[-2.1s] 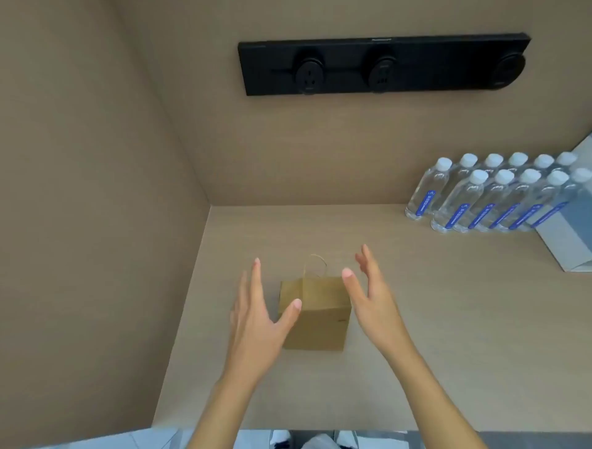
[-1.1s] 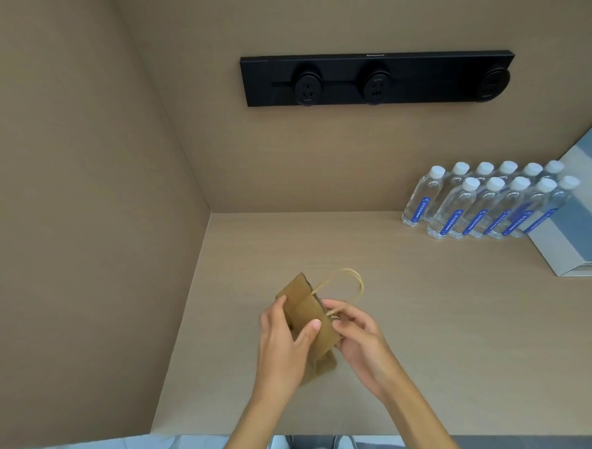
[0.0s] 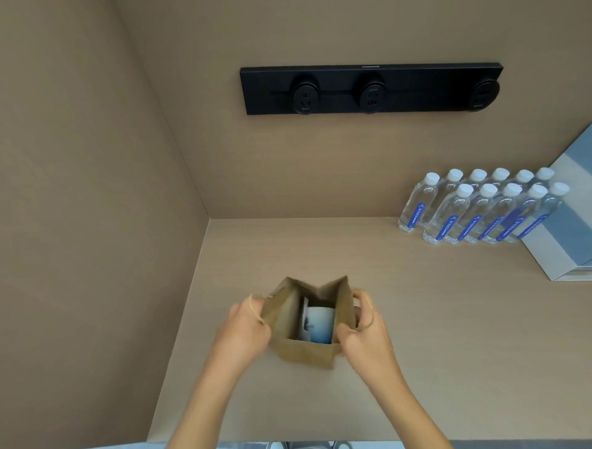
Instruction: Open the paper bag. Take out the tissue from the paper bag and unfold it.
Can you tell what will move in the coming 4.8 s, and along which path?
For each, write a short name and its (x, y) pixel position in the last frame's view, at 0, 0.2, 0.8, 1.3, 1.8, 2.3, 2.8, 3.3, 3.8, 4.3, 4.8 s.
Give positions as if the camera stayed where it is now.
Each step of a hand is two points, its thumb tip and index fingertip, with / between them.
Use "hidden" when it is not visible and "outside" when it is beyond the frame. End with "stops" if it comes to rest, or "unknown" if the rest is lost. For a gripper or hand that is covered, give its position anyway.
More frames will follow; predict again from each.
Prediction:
brown paper bag: (310, 322) (306, 321) (321, 323) (319, 329) (324, 337) (321, 335) (308, 330) (322, 353) stops
white tissue: hidden hidden hidden hidden hidden hidden hidden (341, 319) (343, 319) (355, 288) (348, 268)
left hand: (257, 320)/(274, 310) (251, 300)/(267, 287) (295, 321)/(296, 291) (290, 357)/(299, 298) (291, 365)/(294, 302) (292, 368)/(296, 304) (286, 358)/(305, 297) (268, 303)/(273, 286) (331, 297)/(316, 252) (331, 287)/(335, 282) (318, 251)/(324, 255)
right hand: (343, 332)/(337, 298) (343, 348)/(335, 287) (352, 306)/(371, 326) (362, 336)/(355, 336) (332, 341)/(339, 343) (319, 349)/(316, 348) (305, 342)/(302, 339) (351, 297)/(342, 299) (369, 304)/(349, 299) (373, 297)/(370, 292) (353, 272)/(334, 257)

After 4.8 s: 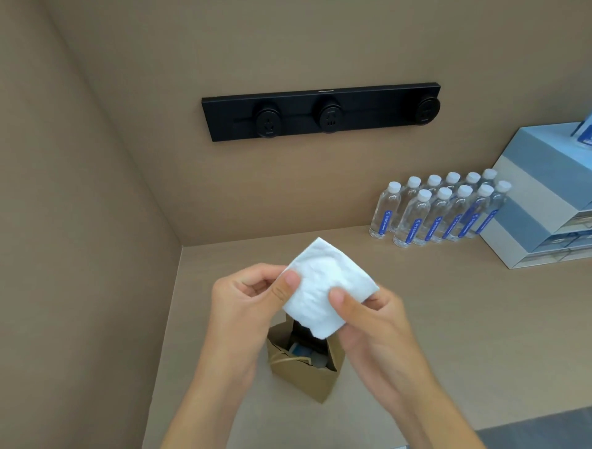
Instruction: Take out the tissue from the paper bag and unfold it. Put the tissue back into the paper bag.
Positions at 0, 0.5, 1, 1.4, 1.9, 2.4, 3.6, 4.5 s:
brown paper bag: (306, 361) (306, 363) (327, 350) (326, 375) (314, 357) (310, 357) (313, 350) (318, 352)
white tissue: (326, 285) (315, 324) (334, 335) (322, 347) (300, 375) (290, 382) hidden hidden
left hand: (295, 272)/(302, 275) (297, 322)/(299, 315) (300, 345)/(308, 327) (281, 366)/(303, 328) (282, 384)/(291, 326) (281, 384)/(286, 328) (285, 379)/(293, 327) (286, 367)/(298, 320)
right hand: (330, 289)/(311, 276) (315, 327)/(316, 327) (348, 351)/(344, 351) (347, 359)/(342, 364) (291, 355)/(291, 360) (289, 370)/(287, 383) (314, 359)/(315, 358) (337, 339)/(339, 342)

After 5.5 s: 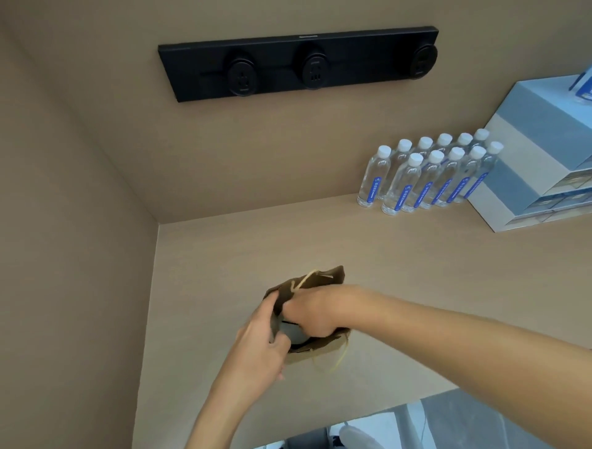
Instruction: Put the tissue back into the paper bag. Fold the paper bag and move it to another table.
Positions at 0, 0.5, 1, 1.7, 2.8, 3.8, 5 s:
brown paper bag: (307, 313) (308, 326) (315, 335) (311, 333) outside outside outside
left hand: (278, 334)/(281, 286) (273, 303)/(268, 279) (307, 340)/(292, 316) (290, 331)/(290, 332) outside outside outside
right hand: (307, 319)/(307, 326) (345, 287)/(334, 276) (329, 332)/(328, 310) (327, 323)/(328, 312) outside outside outside

